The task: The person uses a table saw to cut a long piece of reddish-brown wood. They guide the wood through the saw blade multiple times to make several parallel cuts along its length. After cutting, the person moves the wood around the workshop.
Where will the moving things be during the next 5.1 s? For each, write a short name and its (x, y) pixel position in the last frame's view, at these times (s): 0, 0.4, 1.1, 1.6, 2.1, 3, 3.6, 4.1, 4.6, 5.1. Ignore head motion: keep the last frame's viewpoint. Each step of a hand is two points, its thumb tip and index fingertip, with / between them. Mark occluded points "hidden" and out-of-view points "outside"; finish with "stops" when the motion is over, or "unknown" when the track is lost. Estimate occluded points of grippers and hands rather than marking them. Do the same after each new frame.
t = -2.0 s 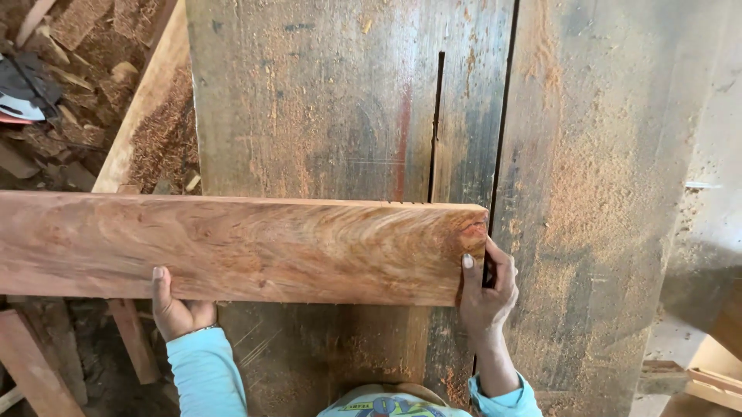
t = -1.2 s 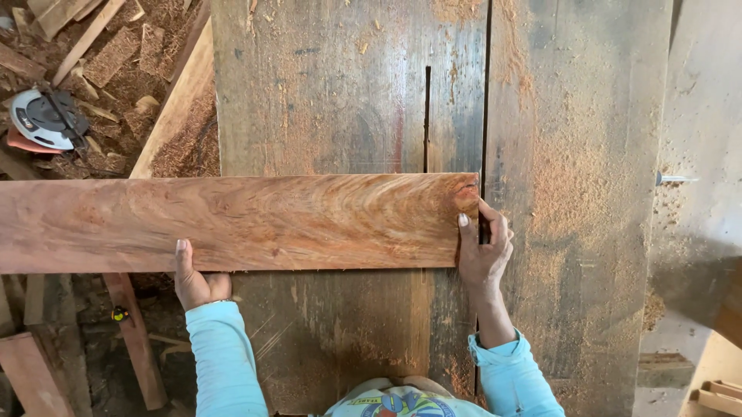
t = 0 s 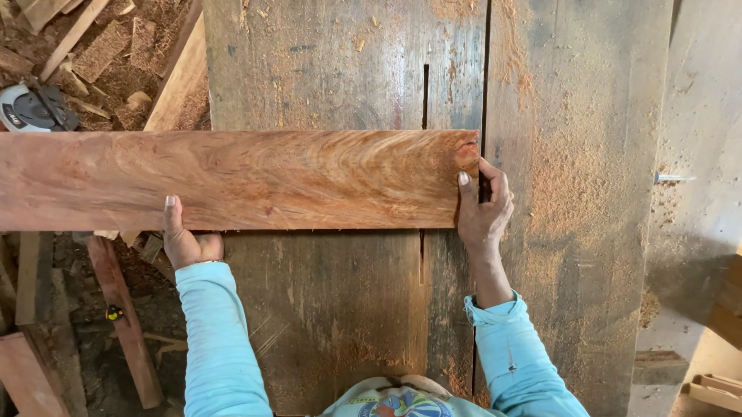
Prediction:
reddish-brown wooden plank: (230, 181) (231, 174) (232, 151) (231, 104) (224, 75) (332, 368) outside outside outside outside
left hand: (170, 199)/(175, 191) (167, 193)/(174, 182) (165, 171)/(173, 162) (161, 126)/(166, 120) (157, 102)/(164, 99) (287, 390)/(262, 359) outside outside outside outside
right hand: (463, 173)/(479, 162) (465, 166)/(478, 155) (466, 142)/(477, 132) (468, 86)/(478, 77) (472, 36)/(476, 30) (553, 414)/(570, 409) outside unknown

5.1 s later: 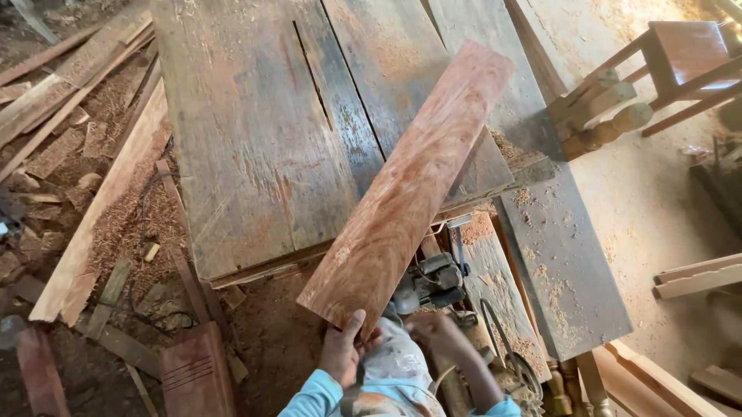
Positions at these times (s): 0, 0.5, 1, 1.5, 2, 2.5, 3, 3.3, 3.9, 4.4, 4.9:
reddish-brown wooden plank: (408, 188) (327, 256) (292, 229) (245, 167) (236, 164) (210, 138) (232, 130) (231, 126) (215, 125) (208, 119) (211, 119)
left hand: (358, 315)/(359, 311) (155, 362)/(163, 358) (119, 311)/(116, 333) (136, 222)/(144, 231) (147, 206)/(147, 213) (146, 179)/(144, 191) (151, 162)/(147, 180) (149, 156)/(144, 172) (141, 165)/(141, 175) (138, 155)/(140, 164) (138, 150)/(141, 169)
right hand: (410, 330)/(405, 324) (479, 230)/(493, 218) (444, 185)/(460, 170) (398, 144)/(417, 129) (390, 122)/(405, 109) (371, 107)/(381, 88) (372, 103)/(386, 90) (372, 104)/(386, 88) (370, 99)/(380, 80) (363, 88)/(371, 66) (362, 85)/(372, 64)

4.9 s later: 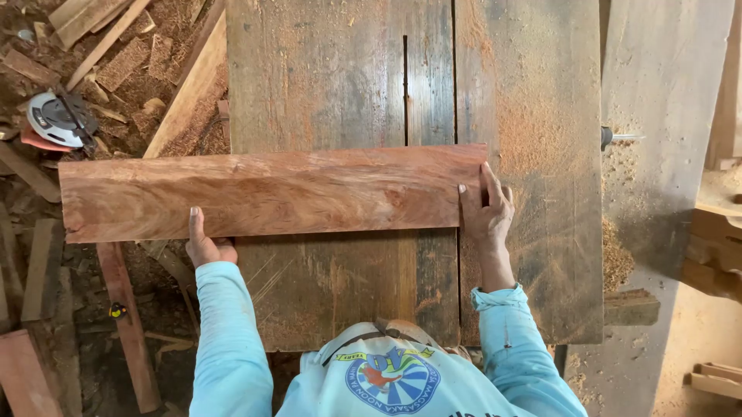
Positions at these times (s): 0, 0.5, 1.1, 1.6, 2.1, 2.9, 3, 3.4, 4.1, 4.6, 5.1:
reddish-brown wooden plank: (275, 193) (274, 184) (272, 171) (271, 160) (270, 149) (270, 139) (269, 137) (269, 129) (266, 107) (260, 68) (262, 44)
left hand: (194, 210)/(197, 208) (193, 201)/(196, 204) (193, 187)/(196, 187) (192, 176)/(196, 178) (193, 163)/(193, 164) (195, 154)/(193, 158) (194, 153)/(193, 156) (192, 146)/(193, 150) (194, 126)/(190, 129) (189, 84)/(190, 92) (187, 61)/(188, 67)
right hand: (463, 187)/(487, 164) (464, 178)/(487, 153) (464, 166)/(486, 143) (463, 155)/(487, 132) (463, 144)/(486, 122) (462, 132)/(486, 110) (461, 129)/(487, 107) (462, 122)/(485, 100) (463, 100)/(485, 76) (462, 56)/(489, 33) (461, 27)/(480, 13)

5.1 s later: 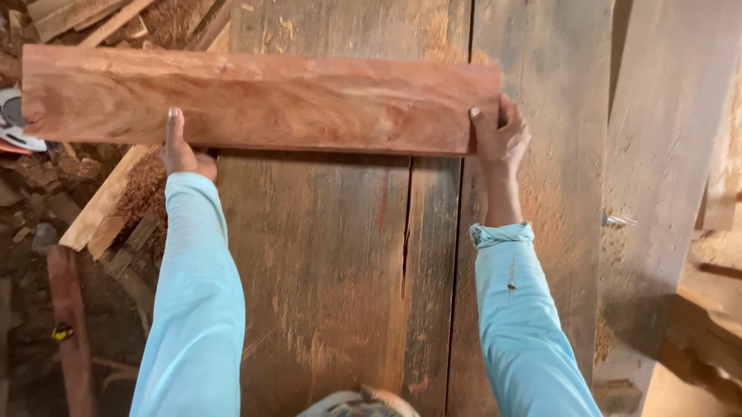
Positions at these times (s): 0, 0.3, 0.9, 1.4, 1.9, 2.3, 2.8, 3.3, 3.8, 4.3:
reddish-brown wooden plank: (262, 102) (284, 164) (247, 313) (265, 292) (270, 279) (267, 268) (259, 257) (246, 246) (244, 239) (247, 227)
left hand: (175, 109)/(176, 109) (159, 176)/(173, 163) (154, 325)/(167, 305) (172, 312)/(172, 293) (171, 298)/(169, 281) (168, 288)/(168, 275) (172, 276)/(168, 264) (168, 263)/(172, 253) (173, 252)/(173, 245) (173, 241)/(174, 233)
right hand: (476, 112)/(496, 98) (475, 186)/(511, 166) (457, 348)/(482, 333) (466, 316)/(480, 303) (467, 304)/(484, 295) (467, 291)/(482, 282) (466, 274)/(481, 264) (466, 262)/(483, 251) (468, 251)/(483, 241) (470, 238)/(484, 228)

